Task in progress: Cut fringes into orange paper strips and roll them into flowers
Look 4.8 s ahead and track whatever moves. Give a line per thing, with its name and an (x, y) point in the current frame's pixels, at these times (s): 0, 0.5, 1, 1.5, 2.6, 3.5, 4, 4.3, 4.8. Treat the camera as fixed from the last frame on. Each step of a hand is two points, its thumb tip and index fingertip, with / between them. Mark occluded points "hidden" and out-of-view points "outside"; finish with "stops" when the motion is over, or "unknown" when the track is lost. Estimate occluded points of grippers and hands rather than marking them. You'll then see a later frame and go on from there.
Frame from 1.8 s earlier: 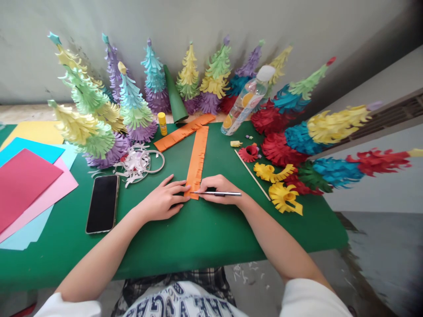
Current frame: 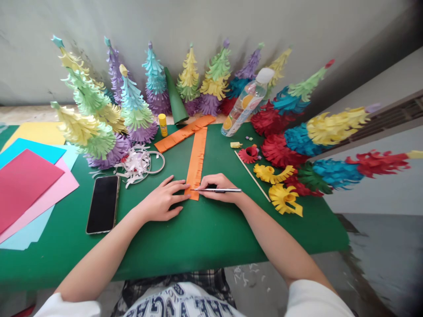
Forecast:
right hand: (199, 192)/(199, 192) (199, 193)/(200, 194) (200, 192)/(202, 194) (201, 193)/(203, 195) (198, 189)/(199, 190) (200, 189)/(202, 190) (200, 185)/(204, 184) (199, 186)/(202, 186) (199, 185)/(200, 187)

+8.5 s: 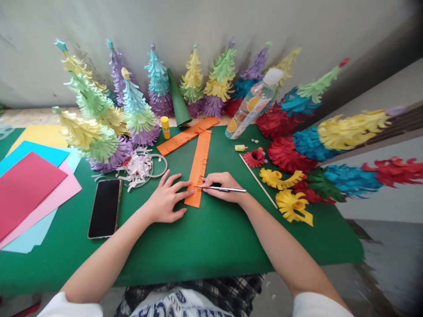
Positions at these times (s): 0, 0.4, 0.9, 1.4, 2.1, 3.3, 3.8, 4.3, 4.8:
silver craft knife: (223, 188) (223, 188) (224, 184) (221, 183) (221, 184) (227, 181) (221, 184) stops
right hand: (202, 189)/(204, 191) (204, 189)/(206, 191) (204, 184)/(207, 185) (203, 186)/(204, 186) (203, 185)/(205, 188) (208, 184)/(211, 182) (202, 186)/(205, 186) stops

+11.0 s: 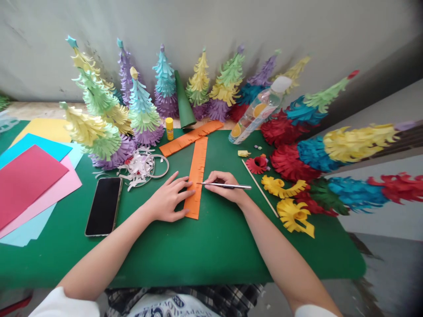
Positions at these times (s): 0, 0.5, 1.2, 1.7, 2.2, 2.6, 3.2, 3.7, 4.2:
orange fringed paper strip: (197, 176) (197, 176) (197, 176) (197, 176) (197, 176) (197, 176) (195, 185) (196, 186) (198, 181)
silver craft knife: (225, 185) (221, 183) (220, 183) (221, 184) (221, 184) (236, 178) (231, 181) stops
thin wooden stick: (260, 188) (260, 188) (260, 188) (260, 188) (260, 188) (260, 188) (260, 188) (260, 188) (241, 162)
right hand: (204, 186)/(207, 187) (202, 185)/(206, 185) (200, 185)/(205, 186) (201, 184)/(206, 186) (204, 185)/(208, 187) (214, 174)/(217, 171) (228, 170)/(221, 169) (237, 170)/(223, 161) (253, 161)/(247, 154)

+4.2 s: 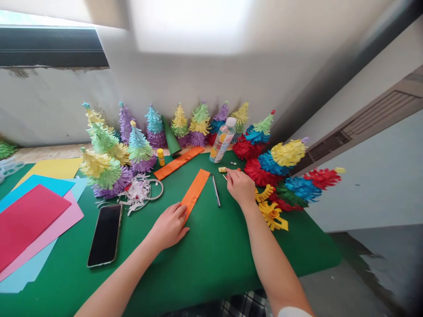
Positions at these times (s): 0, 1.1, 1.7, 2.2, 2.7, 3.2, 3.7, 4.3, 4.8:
orange fringed paper strip: (190, 197) (182, 201) (182, 200) (182, 200) (185, 201) stops
silver craft knife: (216, 190) (216, 190) (220, 179) (221, 175) (199, 185) (185, 193) (188, 197) (220, 177) (219, 175)
thin wooden stick: (225, 178) (226, 179) (226, 181) (235, 190) (215, 202) (206, 213) (206, 214) (231, 179) (225, 179)
left hand: (187, 227)/(188, 216) (167, 215)/(176, 208) (168, 215)/(174, 206) (171, 215)/(174, 206) (174, 215)/(177, 205) stops
right hand: (230, 175)/(225, 170) (223, 187)/(223, 187) (221, 182)/(226, 188) (224, 181)/(222, 176) (203, 196)/(203, 194) (191, 202)/(195, 205) (198, 210)/(194, 204) (225, 179)/(225, 181) (223, 182)/(221, 180)

